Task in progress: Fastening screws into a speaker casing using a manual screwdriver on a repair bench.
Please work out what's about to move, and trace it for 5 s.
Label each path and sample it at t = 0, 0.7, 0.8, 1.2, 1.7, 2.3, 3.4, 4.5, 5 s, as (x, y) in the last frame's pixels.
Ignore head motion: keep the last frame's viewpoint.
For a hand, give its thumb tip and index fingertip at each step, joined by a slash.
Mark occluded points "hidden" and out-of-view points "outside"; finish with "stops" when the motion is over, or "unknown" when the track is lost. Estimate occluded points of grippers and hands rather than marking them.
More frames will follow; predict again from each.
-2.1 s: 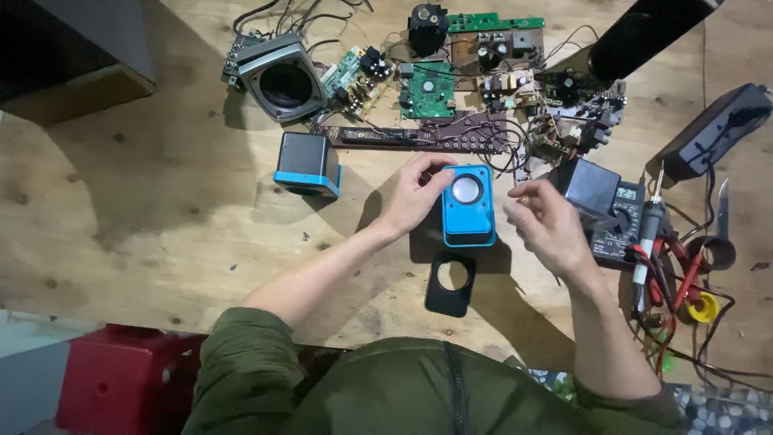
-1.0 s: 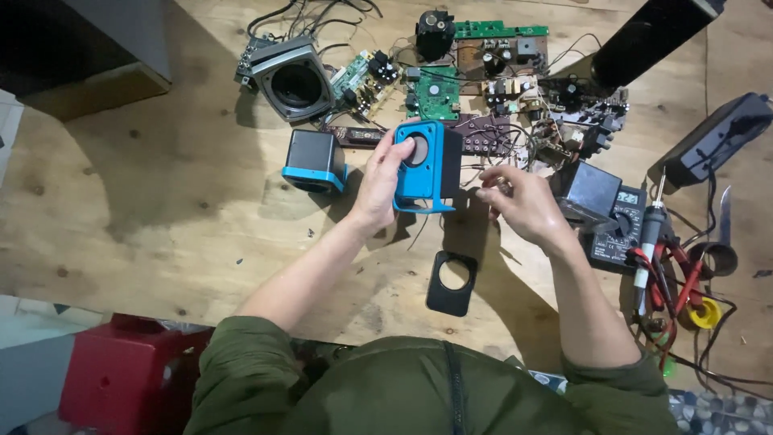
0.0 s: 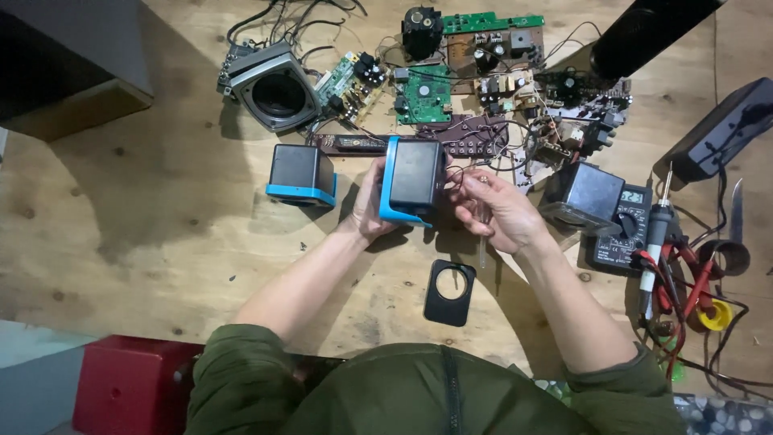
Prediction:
small blue and black speaker: (412, 179) (412, 174) (412, 175) (411, 175) (410, 176) (431, 202) (455, 208) (459, 203) (456, 200)
clear-handled screwdriver: (482, 225) (501, 208) (503, 209) (519, 204) (496, 242) (483, 186) (503, 186) (490, 185) (487, 184)
short piece of thin wire: (466, 173) (476, 173) (478, 174) (497, 164) (520, 256) (511, 241) stops
left hand: (394, 152)/(421, 160) (397, 143)/(429, 148) (397, 142)/(430, 147) (394, 143)/(428, 148) (393, 143)/(427, 148) (428, 185)/(425, 149) (431, 182)/(440, 161) (458, 222)/(450, 162) (454, 213)/(446, 157)
right hand: (466, 179)/(459, 177) (501, 166)/(503, 166) (503, 166)/(507, 165) (524, 158)/(525, 154) (495, 253)/(496, 254) (461, 196)/(462, 156) (469, 179)/(472, 158) (453, 207)/(470, 146) (452, 206)/(465, 144)

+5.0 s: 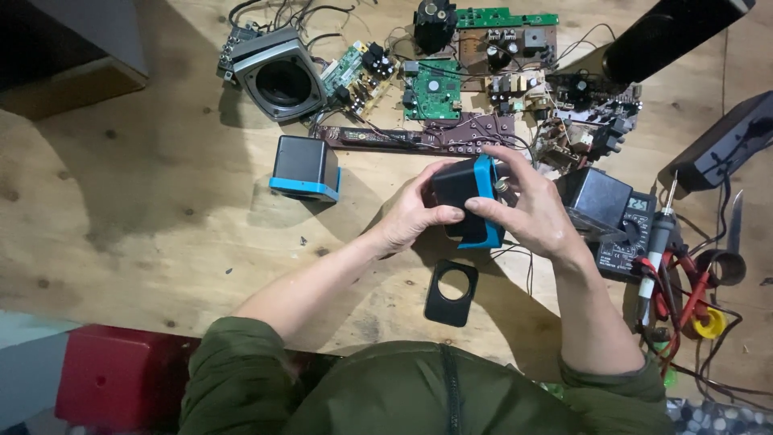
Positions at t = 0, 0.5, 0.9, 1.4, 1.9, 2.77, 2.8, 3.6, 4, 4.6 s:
small blue and black speaker: (469, 202) (477, 198) (453, 202) (461, 202) (453, 196) (437, 190) stops
clear-handled screwdriver: (502, 187) (499, 191) (498, 185) (508, 204) (572, 181) (528, 152) (525, 151) (508, 154) (493, 159) (485, 159)
left hand: (465, 216)/(458, 157) (469, 218)/(456, 154) (443, 201)/(451, 171) (433, 179)/(440, 148) (446, 190)/(447, 144) (423, 177)/(425, 149) (426, 181)/(425, 151) (407, 172)/(429, 152) (426, 180)/(432, 150) (426, 178)/(430, 150)
right hand: (466, 208)/(481, 145) (458, 201)/(503, 148) (497, 188)/(502, 166) (479, 203)/(489, 179) (576, 161)/(555, 172) (533, 141)/(537, 130) (530, 141)/(535, 127) (526, 145)/(528, 130) (507, 152)/(507, 131) (498, 156)/(489, 131)

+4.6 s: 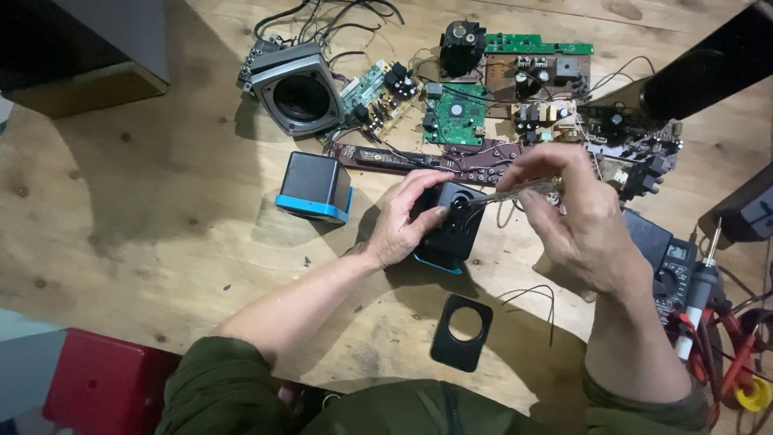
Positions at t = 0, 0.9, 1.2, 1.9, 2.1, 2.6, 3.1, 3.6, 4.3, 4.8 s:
clear-handled screwdriver: (513, 192) (486, 192) (485, 188) (473, 188) (473, 191) (480, 189) (481, 204) (479, 191) stops
right hand: (529, 190)/(521, 162) (482, 191)/(485, 175) (484, 173)/(483, 145) (483, 172)/(484, 138) (482, 181)/(485, 149) (473, 185)/(489, 155) (475, 222)/(468, 195) (461, 192)/(475, 166) (484, 203)/(466, 158) (490, 195)/(472, 153)

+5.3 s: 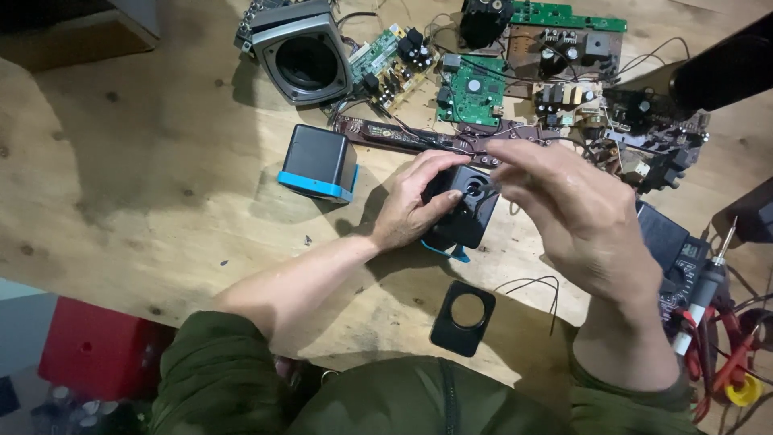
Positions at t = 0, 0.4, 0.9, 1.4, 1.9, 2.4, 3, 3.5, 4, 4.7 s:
clear-handled screwdriver: (499, 185) (501, 181) (513, 174) (507, 184) (504, 186) (502, 189) (513, 176) (503, 187) (503, 189) (509, 188)
right hand: (503, 189)/(494, 148) (505, 189)/(497, 155) (529, 165)/(533, 139) (515, 178)/(519, 148) (513, 175)/(512, 148) (507, 191)/(505, 174) (520, 177)/(530, 154) (504, 189)/(508, 169) (507, 197)/(502, 177) (513, 187)/(516, 170)

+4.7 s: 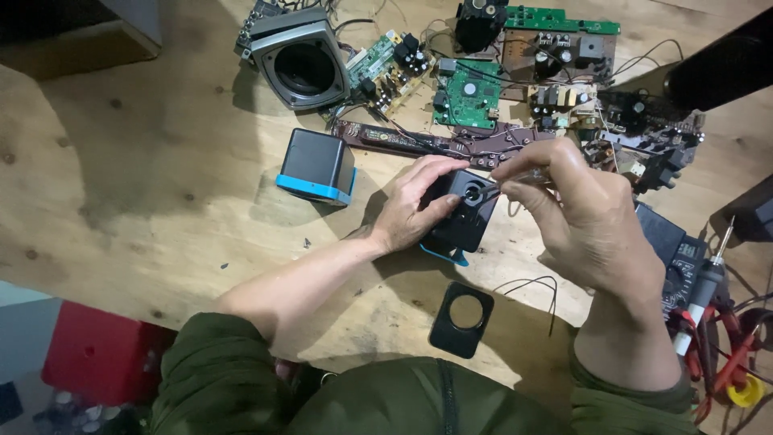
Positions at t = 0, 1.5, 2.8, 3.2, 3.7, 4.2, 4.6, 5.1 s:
clear-handled screwdriver: (502, 186) (488, 192) (490, 190) (490, 189) (487, 186) (473, 195) (482, 187) (483, 186)
right hand: (507, 186)/(508, 169) (500, 201)/(488, 185) (496, 191)/(496, 167) (496, 191)/(494, 166) (488, 190)/(490, 158) (482, 201)/(480, 181) (485, 191)/(487, 158) (485, 191)/(487, 163)

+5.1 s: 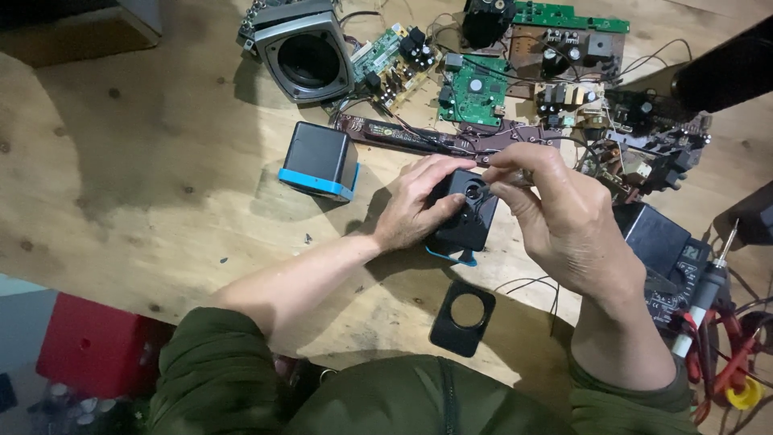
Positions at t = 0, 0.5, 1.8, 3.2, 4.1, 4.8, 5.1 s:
right hand: (494, 188)/(498, 160) (497, 190)/(500, 162) (495, 177)/(516, 162) (499, 190)/(505, 152) (503, 186)/(527, 144) (498, 182)/(516, 145) (503, 183)/(512, 156)

